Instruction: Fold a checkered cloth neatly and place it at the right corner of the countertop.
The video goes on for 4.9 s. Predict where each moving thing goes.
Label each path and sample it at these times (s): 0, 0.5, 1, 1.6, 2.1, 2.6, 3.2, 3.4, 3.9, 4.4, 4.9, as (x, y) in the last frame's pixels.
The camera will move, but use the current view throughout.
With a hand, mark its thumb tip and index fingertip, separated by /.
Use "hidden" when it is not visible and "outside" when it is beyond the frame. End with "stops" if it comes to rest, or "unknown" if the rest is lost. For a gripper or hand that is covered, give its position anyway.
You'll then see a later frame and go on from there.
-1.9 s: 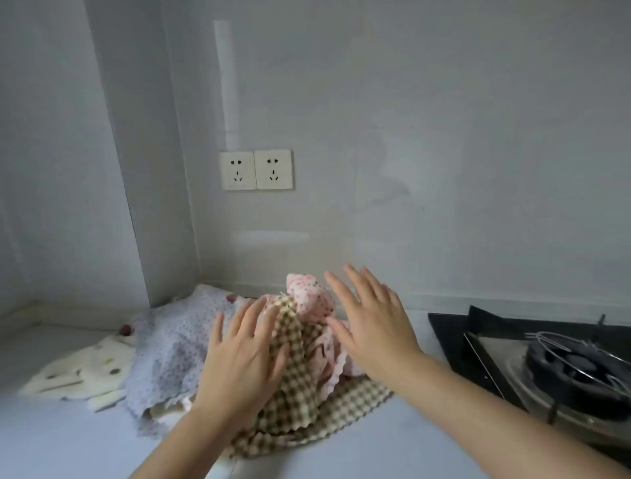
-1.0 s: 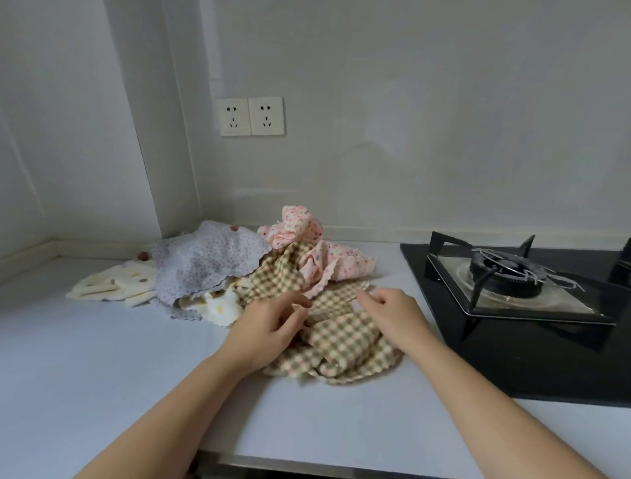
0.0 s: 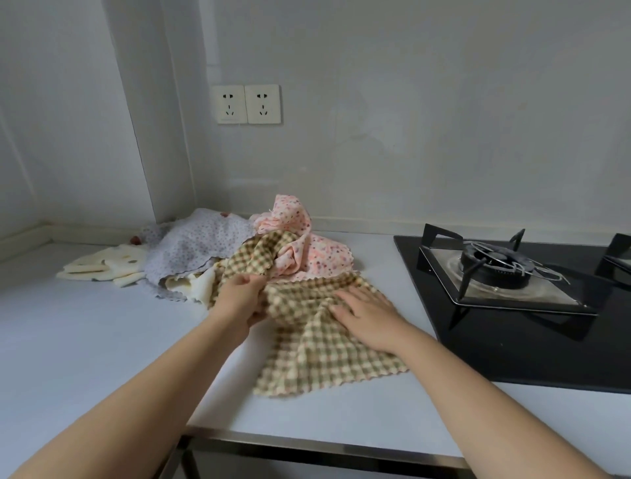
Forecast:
green-beige checkered cloth: (323, 334) (334, 336) (340, 355) (338, 360) (349, 284) (327, 332) (335, 348) (336, 351) (339, 349) (341, 350) (333, 357)
left hand: (263, 276)/(262, 283) (320, 329)/(314, 307) (320, 452)/(318, 356) (251, 317)/(249, 322) (268, 196)/(266, 205) (260, 273)/(267, 268) (243, 354)/(263, 352) (219, 364)/(257, 360) (323, 377)/(316, 360) (307, 360)/(311, 358) (259, 376)/(268, 373)
right hand: (331, 303)/(333, 286) (345, 322)/(366, 294) (367, 446)/(356, 350) (455, 328)/(421, 332) (416, 213)/(413, 223) (396, 283)/(384, 280) (419, 335)/(392, 331) (426, 339)/(396, 339) (372, 357)/(370, 351) (393, 344)/(381, 344) (405, 379)/(386, 378)

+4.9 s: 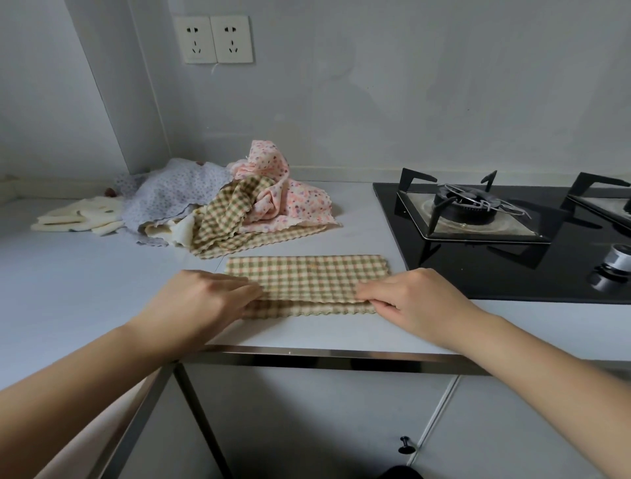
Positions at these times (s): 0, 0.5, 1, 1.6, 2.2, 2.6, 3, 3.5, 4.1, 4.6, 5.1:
green-beige checkered cloth: (308, 283) (311, 284) (307, 288) (311, 300) (318, 272) (321, 272) (320, 273) (311, 273) (299, 242) (291, 233) (295, 240)
left hand: (239, 301)/(248, 300) (299, 266)/(301, 237) (290, 268)/(279, 271) (284, 361)/(300, 300) (286, 256)/(271, 280) (274, 259)/(276, 257) (288, 237)/(282, 230) (300, 267)/(297, 249) (250, 225)/(249, 249) (265, 247)/(257, 231) (262, 245)/(258, 225)
right hand: (372, 297)/(357, 300) (323, 271)/(323, 245) (340, 250)/(323, 238) (335, 381)/(314, 290) (339, 266)/(340, 285) (352, 263)/(350, 272) (356, 244)/(349, 219) (327, 266)/(322, 243) (314, 223)/(314, 209) (315, 233)/(308, 212) (313, 231)/(309, 208)

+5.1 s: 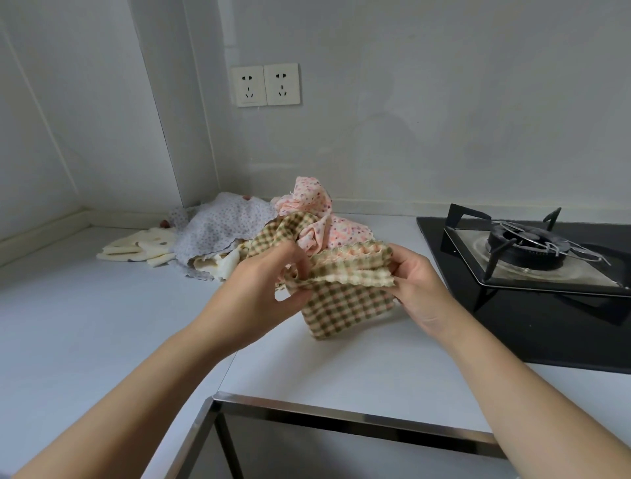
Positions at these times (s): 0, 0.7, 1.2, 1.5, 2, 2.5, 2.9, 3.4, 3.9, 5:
green-beige checkered cloth: (343, 288) (343, 289) (341, 289) (338, 291) (324, 293) (345, 248) (349, 144) (413, 123) outside outside
left hand: (309, 292)/(307, 272) (307, 295)/(298, 276) (321, 332)/(296, 311) (309, 314)/(277, 305) (302, 290)/(291, 270) (310, 226)/(312, 239) (317, 133)/(312, 151) (377, 100)/(371, 118) outside outside
right hand: (361, 279)/(357, 254) (361, 280)/(355, 256) (361, 280)/(353, 259) (353, 275)/(348, 255) (350, 273)/(339, 263) (373, 224)/(373, 234) (390, 111)/(384, 131) (425, 96)/(419, 110) outside outside

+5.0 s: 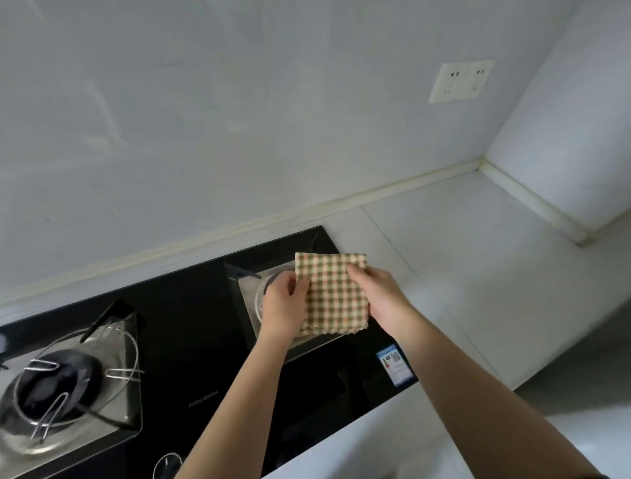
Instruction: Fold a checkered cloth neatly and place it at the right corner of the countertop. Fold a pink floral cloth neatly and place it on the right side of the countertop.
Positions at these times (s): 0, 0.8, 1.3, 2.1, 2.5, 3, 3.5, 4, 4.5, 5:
green-beige checkered cloth: (331, 292) (441, 231) (471, 198) (475, 184) (478, 186) (478, 186) hidden hidden hidden hidden
left hand: (303, 274)/(306, 281) (429, 233)/(424, 231) (465, 201)/(458, 194) (466, 192)/(454, 181) (423, 235)/(418, 227) (229, 462)/(222, 435) outside outside outside outside
right hand: (346, 266)/(342, 271) (450, 222)/(444, 220) (482, 189)/(480, 182) (479, 188)/(476, 175) (452, 224)/(438, 215) (285, 411)/(269, 373) (23, 473)/(9, 437) outside outside outside

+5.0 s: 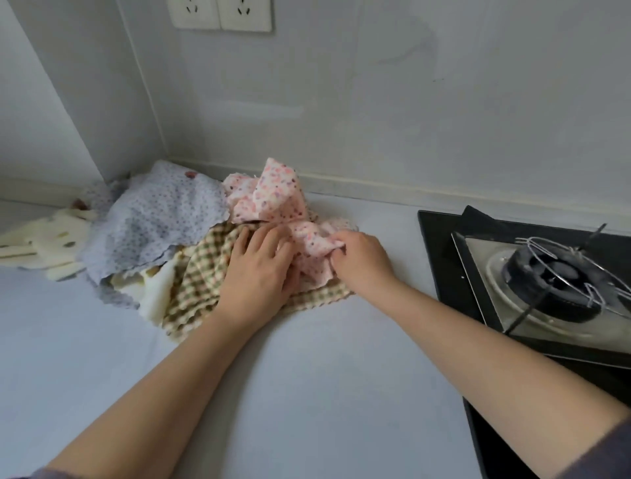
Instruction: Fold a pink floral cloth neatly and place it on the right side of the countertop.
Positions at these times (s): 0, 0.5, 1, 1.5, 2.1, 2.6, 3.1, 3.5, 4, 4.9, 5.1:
pink floral cloth: (311, 252) (305, 281) (310, 294) (322, 352) (316, 393) (311, 385) (311, 365) (305, 342) (310, 352) (332, 366) (314, 383)
left hand: (298, 265)/(288, 247) (256, 294)/(256, 286) (222, 249)/(232, 252) (216, 269)/(205, 234) (274, 467)/(261, 430) (209, 413)/(220, 415) (208, 327)/(196, 358) (209, 310)/(210, 313) (279, 369)/(282, 334) (294, 371)/(279, 384) (218, 331)/(236, 331)
right hand: (339, 247)/(328, 240) (362, 282)/(352, 271) (396, 273)/(393, 286) (405, 276)/(410, 260) (334, 453)/(348, 426) (400, 412)/(384, 412) (389, 324)/(384, 331) (387, 296)/(392, 311) (344, 325)/(348, 317) (329, 396)/(297, 364) (342, 373)/(302, 360)

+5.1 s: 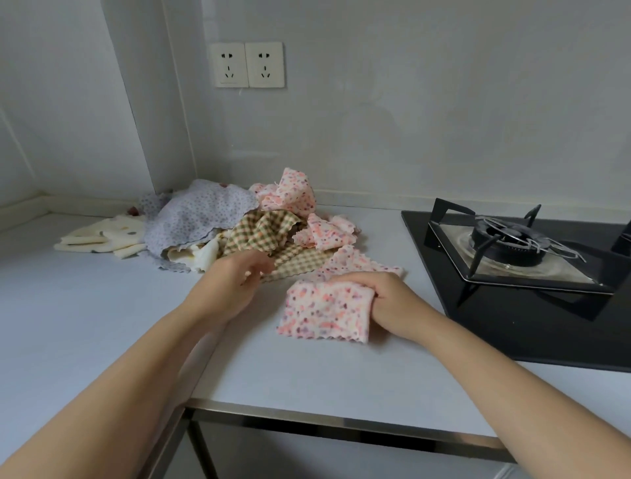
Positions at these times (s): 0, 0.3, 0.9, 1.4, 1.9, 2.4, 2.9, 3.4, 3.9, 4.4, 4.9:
pink floral cloth: (333, 299) (336, 297) (342, 290) (291, 313) (296, 323) (287, 332) (299, 344) (301, 344) (320, 314) (330, 298) (333, 318)
left hand: (259, 273)/(273, 270) (302, 297)/(311, 253) (314, 280)/(318, 287) (306, 250)/(301, 271) (340, 264)/(316, 282) (337, 282)/(307, 284) (340, 302)/(351, 275) (347, 293)/(340, 286) (295, 285)/(279, 286) (259, 270)/(257, 260) (262, 278)/(256, 271)
right hand: (353, 296)/(323, 284) (353, 284)/(326, 273) (360, 268)/(350, 273) (368, 252)/(352, 241) (368, 276)/(366, 246) (352, 285)/(355, 275) (376, 285)/(379, 286) (368, 298)/(372, 288) (398, 263)/(411, 269) (426, 260)/(419, 249) (403, 265)/(397, 257)

